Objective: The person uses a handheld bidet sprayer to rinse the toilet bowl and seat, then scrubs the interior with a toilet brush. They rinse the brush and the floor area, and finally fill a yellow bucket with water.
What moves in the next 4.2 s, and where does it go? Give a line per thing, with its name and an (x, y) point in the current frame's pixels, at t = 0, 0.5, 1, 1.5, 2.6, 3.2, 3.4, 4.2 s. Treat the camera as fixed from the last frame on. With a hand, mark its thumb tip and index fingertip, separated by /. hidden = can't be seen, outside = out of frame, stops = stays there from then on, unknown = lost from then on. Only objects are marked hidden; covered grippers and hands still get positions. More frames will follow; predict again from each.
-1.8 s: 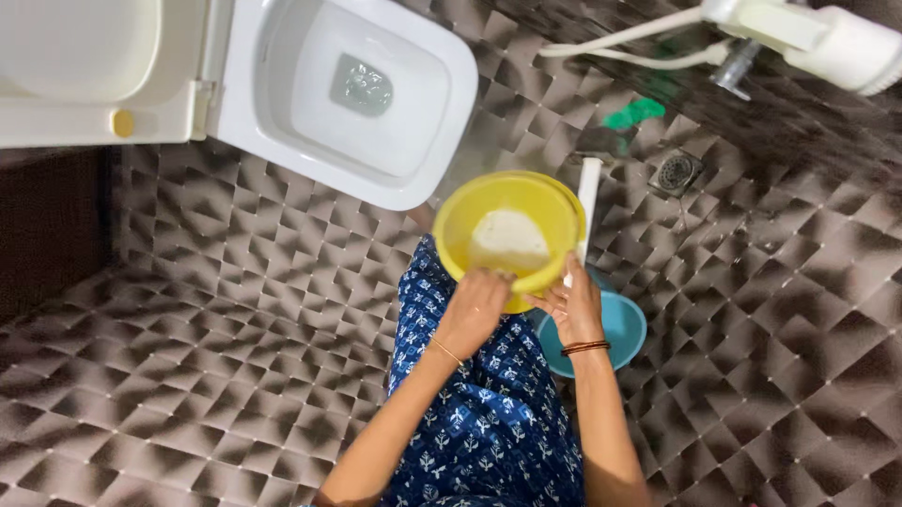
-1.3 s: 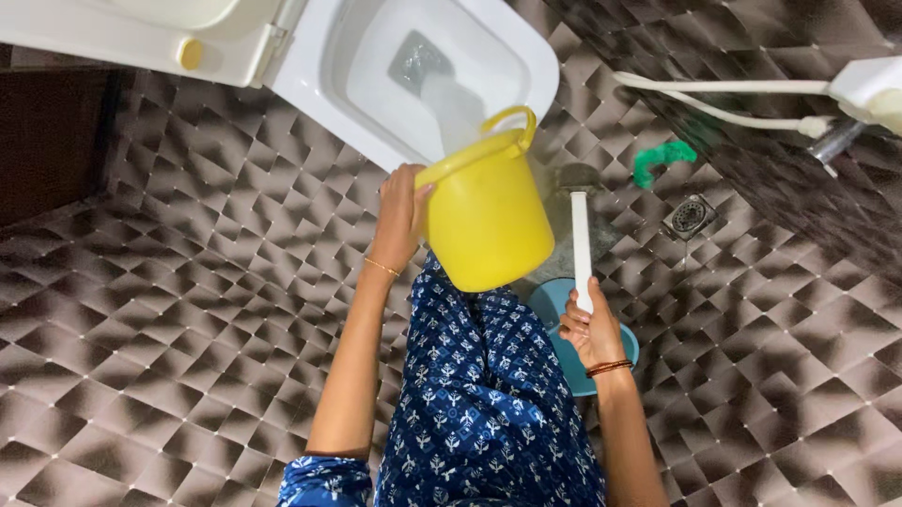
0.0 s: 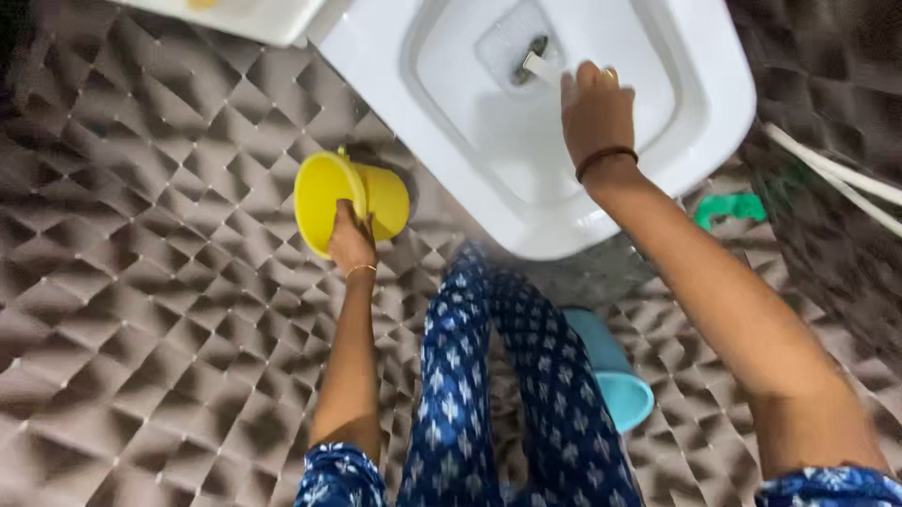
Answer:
small yellow bucket: (350, 203) (351, 175) (365, 124) stops
toilet brush with white handle and dark head: (550, 72) (533, 78) (508, 88) (517, 72) (526, 77) (546, 87) (538, 79) (526, 98)
left hand: (370, 216)/(349, 206) (387, 211)/(368, 194) (412, 280)/(391, 261) (420, 334)/(403, 316) (456, 335)/(440, 315) (455, 328)/(441, 310) (455, 327)/(441, 307) (455, 332)/(439, 314)
right hand: (580, 103)/(572, 81) (560, 113)/(558, 117) (514, 109)/(515, 110) (528, 100)/(532, 90) (540, 93)/(538, 113) (567, 120)/(577, 122) (556, 102)/(562, 97) (547, 127)/(554, 130)

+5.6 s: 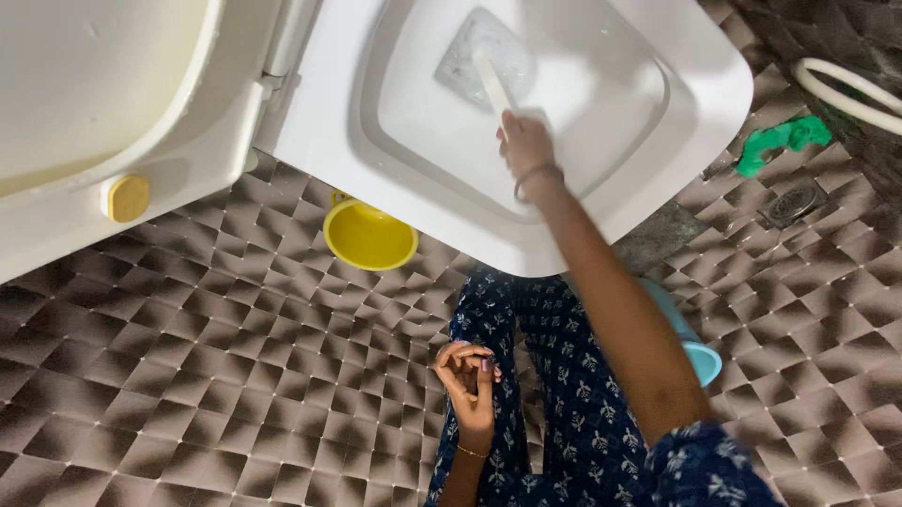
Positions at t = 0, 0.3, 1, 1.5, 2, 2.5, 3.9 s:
toilet brush with white handle and dark head: (496, 90) (508, 77) (562, 63) (568, 53) (560, 78) (561, 54) (552, 217)
left hand: (484, 361)/(464, 343) (487, 363)/(465, 343) (492, 362)/(471, 341) (505, 361)/(482, 341) (500, 356)/(478, 337) (502, 358)/(480, 339) (548, 232)/(562, 204)
right hand: (508, 118)/(503, 144) (518, 111)/(511, 131) (584, 66)/(599, 85) (585, 80)/(592, 86) (581, 105)/(586, 126) (582, 94)/(592, 92) outside

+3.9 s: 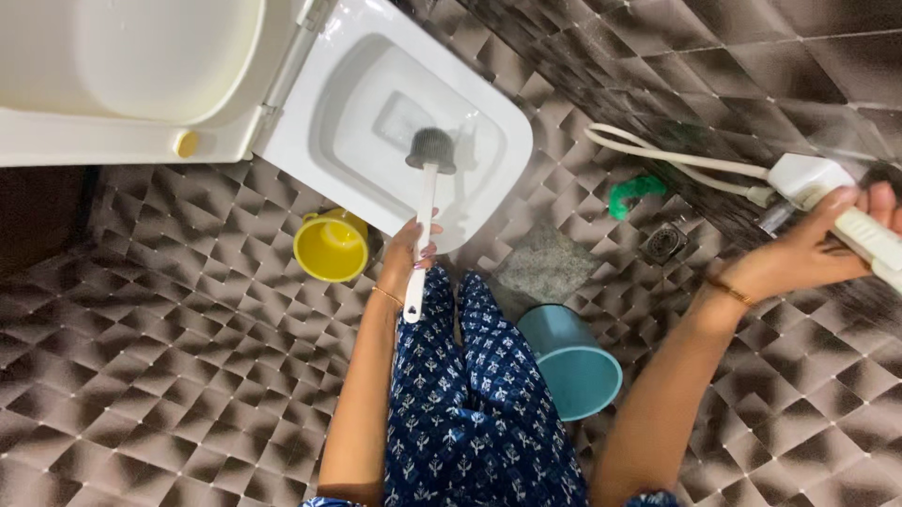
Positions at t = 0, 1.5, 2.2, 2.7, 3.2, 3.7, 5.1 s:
toilet brush with white handle and dark head: (424, 218) (441, 172) (438, 193) (418, 201) (419, 189) (409, 192) (430, 141)
white handheld bidet sprayer with hose: (867, 239) (496, 271) (513, 214) (509, 223) (503, 206) (499, 224) (479, 250)
left hand: (419, 226)/(433, 212) (446, 190)/(445, 173) (433, 235)/(430, 224) (412, 248)/(411, 233) (407, 251)/(399, 227) (395, 250)/(372, 220) (435, 178)/(427, 161)
right hand: (825, 198)/(878, 210) (492, 246)/(489, 275) (526, 174)/(504, 215) (522, 183)/(504, 223) (518, 162)/(502, 212) (508, 182)/(497, 227) (484, 212)/(473, 250)

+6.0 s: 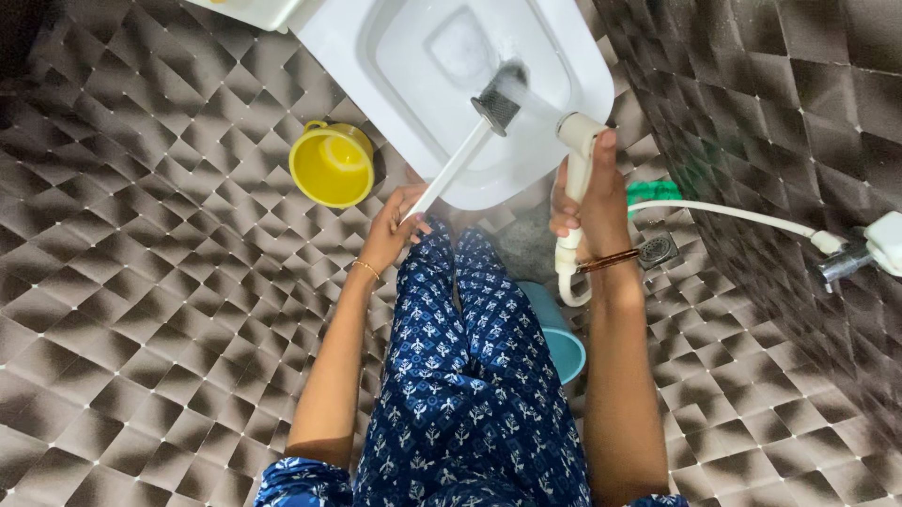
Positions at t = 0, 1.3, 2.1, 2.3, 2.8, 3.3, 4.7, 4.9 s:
toilet brush with white handle and dark head: (461, 152) (440, 162) (432, 162) (430, 163) (425, 131) (476, 41) outside outside
white handheld bidet sprayer with hose: (576, 180) (568, 199) (569, 190) (569, 206) (580, 221) (664, 220) (666, 142) (666, 143)
left hand: (420, 214)/(423, 191) (390, 219)/(413, 181) (383, 220)/(406, 182) (381, 222)/(404, 183) (420, 206)/(413, 179) (474, 84)/(449, 63) outside outside
right hand: (618, 131)/(567, 180) (606, 150)/(561, 199) (609, 142)/(561, 194) (606, 160)/(562, 207) (618, 201)/(565, 224) (712, 180)/(645, 207) (716, 99)/(647, 138) (718, 102)/(646, 140)

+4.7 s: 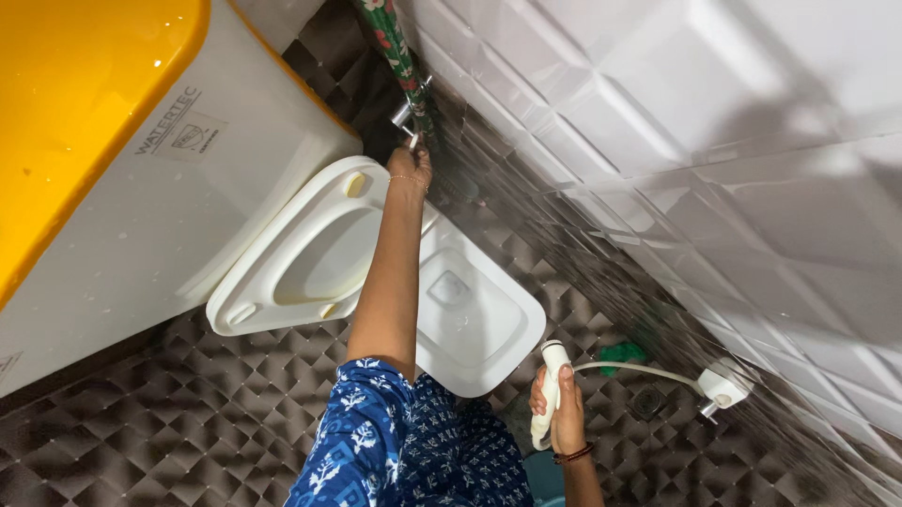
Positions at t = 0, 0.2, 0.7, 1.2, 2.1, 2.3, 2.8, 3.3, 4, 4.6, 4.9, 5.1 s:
toilet brush with white handle and dark head: (413, 142) (411, 142) (415, 132) (409, 132) (403, 121) (401, 121) (415, 136) hidden hidden hidden hidden hidden
white handheld bidet sprayer with hose: (550, 389) (550, 389) (547, 390) (549, 392) (551, 395) (553, 393) (523, 411) (507, 405) (448, 367) (482, 393) (480, 388) (479, 384)
left hand: (409, 133)/(415, 124) (410, 133)/(415, 121) (413, 125)/(417, 120) (407, 119)/(412, 117) (411, 127)/(396, 118) (411, 132)/(396, 126) (488, 305)/(492, 289) (478, 297)/(489, 281) (437, 382)/(445, 362) (482, 408)/(482, 395) (479, 404)/(480, 394) (478, 400)/(475, 387)
right hand: (568, 366)/(542, 384) (570, 368)/(542, 385) (567, 370)/(538, 388) (568, 370)/(540, 389) (573, 373)/(544, 390) (574, 374)/(546, 392) (528, 383)/(513, 405) (508, 384)/(501, 403) (450, 359)/(449, 367) (476, 301)/(461, 301) (458, 303)/(449, 294) (458, 294)/(472, 308)

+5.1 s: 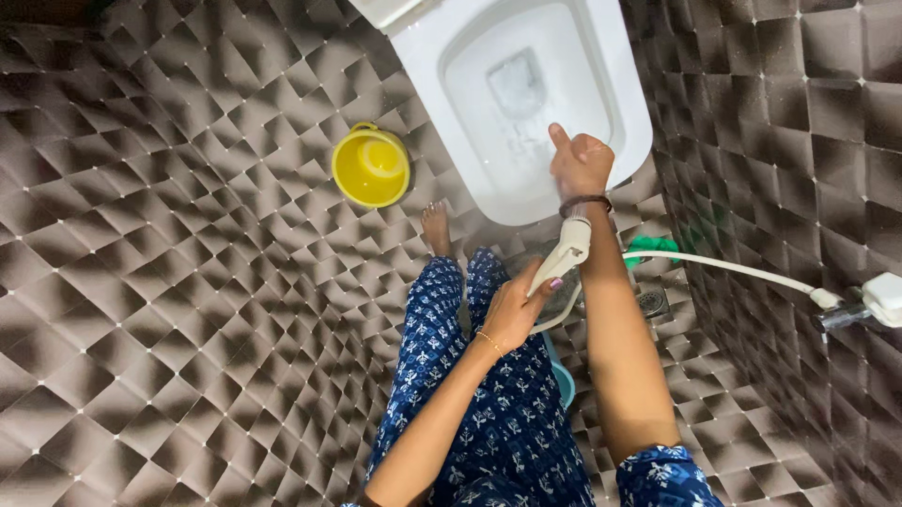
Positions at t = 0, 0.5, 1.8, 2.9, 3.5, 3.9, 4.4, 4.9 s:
small yellow bucket: (372, 166) (372, 166) (372, 166) (372, 166) (383, 147) (396, 136) (537, 278) (595, 285)
white handheld bidet sprayer with hose: (558, 259) (549, 252) (557, 241) (543, 247) (527, 302) (509, 317) (517, 360) (583, 411)
left hand: (557, 279)/(544, 261) (547, 269)/(538, 253) (545, 271)/(541, 241) (538, 284)/(524, 241) (386, 198)/(386, 181) (395, 171)/(393, 156) (502, 283)/(508, 258) (556, 301)/(563, 273)
right hand: (558, 129)/(572, 156) (565, 147)/(547, 133) (545, 220)/(537, 226) (528, 235)/(532, 240) (510, 285)/(516, 288) (492, 301)/(500, 305) (508, 341)/(508, 345) (584, 385)/(575, 398)

